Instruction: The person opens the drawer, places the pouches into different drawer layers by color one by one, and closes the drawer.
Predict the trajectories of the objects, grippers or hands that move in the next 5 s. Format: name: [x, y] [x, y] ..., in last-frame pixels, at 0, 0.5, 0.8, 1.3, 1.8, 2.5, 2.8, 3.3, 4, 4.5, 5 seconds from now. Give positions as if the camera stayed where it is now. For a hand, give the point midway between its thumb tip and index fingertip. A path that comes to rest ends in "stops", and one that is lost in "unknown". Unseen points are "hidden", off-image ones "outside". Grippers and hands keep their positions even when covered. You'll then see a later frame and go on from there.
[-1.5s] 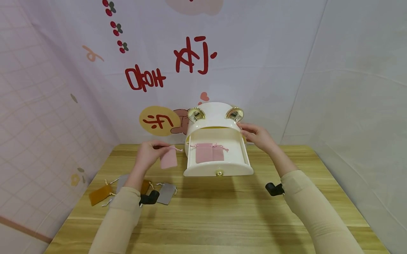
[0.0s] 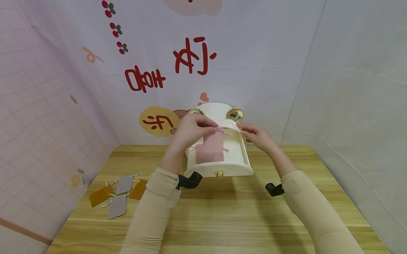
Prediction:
pink drawstring pouch: [214, 142] [226, 144] [227, 155] stops
left hand: [218, 128] [229, 130] [228, 129] [225, 134] [219, 141] [215, 153] [213, 161] [216, 174] [222, 180] [222, 177] [221, 174]

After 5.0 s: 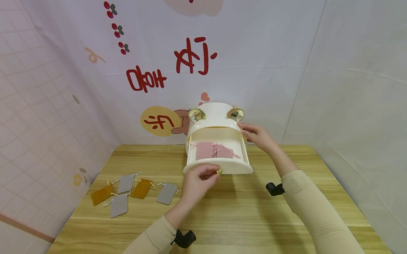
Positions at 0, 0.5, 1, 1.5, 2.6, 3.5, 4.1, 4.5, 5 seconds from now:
white arched drawer with gold knob: [218, 166] [217, 155] [217, 143] [217, 138] stops
left hand: [221, 173] [219, 160] [220, 148] [219, 141] [221, 149] [218, 156] [219, 155] [219, 155] [219, 159]

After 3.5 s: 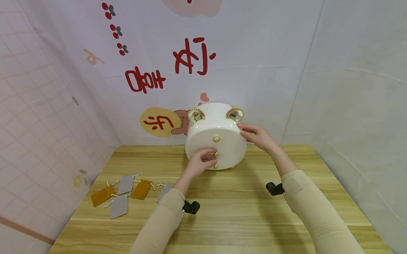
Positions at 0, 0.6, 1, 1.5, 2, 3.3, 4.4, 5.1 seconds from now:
white rectangular drawer with gold knob: [217, 153] [216, 153] [217, 154] [217, 157] [217, 164] [218, 177] [219, 181] [219, 181]
left hand: [217, 157] [218, 155] [218, 155] [218, 160] [219, 168] [220, 183] [221, 188] [204, 195]

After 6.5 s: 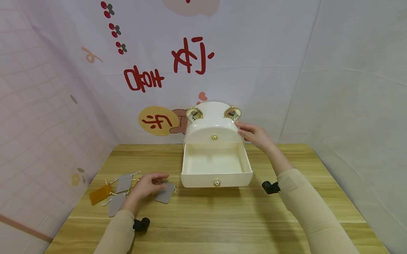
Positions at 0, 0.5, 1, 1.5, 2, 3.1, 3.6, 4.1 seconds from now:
gray drawstring pouch: [165, 193] [165, 193] [165, 193] [166, 189] [167, 179] [190, 159] [210, 159] [219, 157]
left hand: [167, 182] [167, 185] [167, 187] [165, 181] [164, 170] [187, 148] [207, 149] [217, 147]

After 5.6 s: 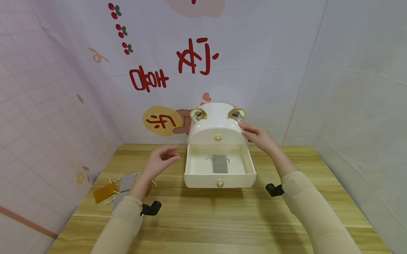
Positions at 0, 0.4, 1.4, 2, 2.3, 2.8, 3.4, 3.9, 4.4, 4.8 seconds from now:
gray drawstring pouch: [117, 202] [117, 202] [117, 202] [117, 202] [117, 202] [120, 203] [121, 203] [126, 197] [145, 189] [161, 180]
left hand: [179, 154] [165, 167] [125, 186] [123, 195] [123, 197] [124, 196] [121, 194] [125, 187] [146, 179] [163, 169]

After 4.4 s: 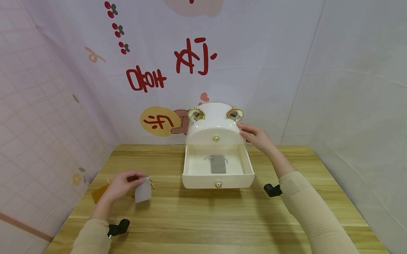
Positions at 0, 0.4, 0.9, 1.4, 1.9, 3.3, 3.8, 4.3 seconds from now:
gray drawstring pouch: [143, 190] [159, 182] [180, 171] [196, 162] [199, 158] [204, 170] stops
left hand: [144, 180] [161, 170] [183, 159] [200, 150] [202, 147] [178, 151] [156, 155] [136, 159]

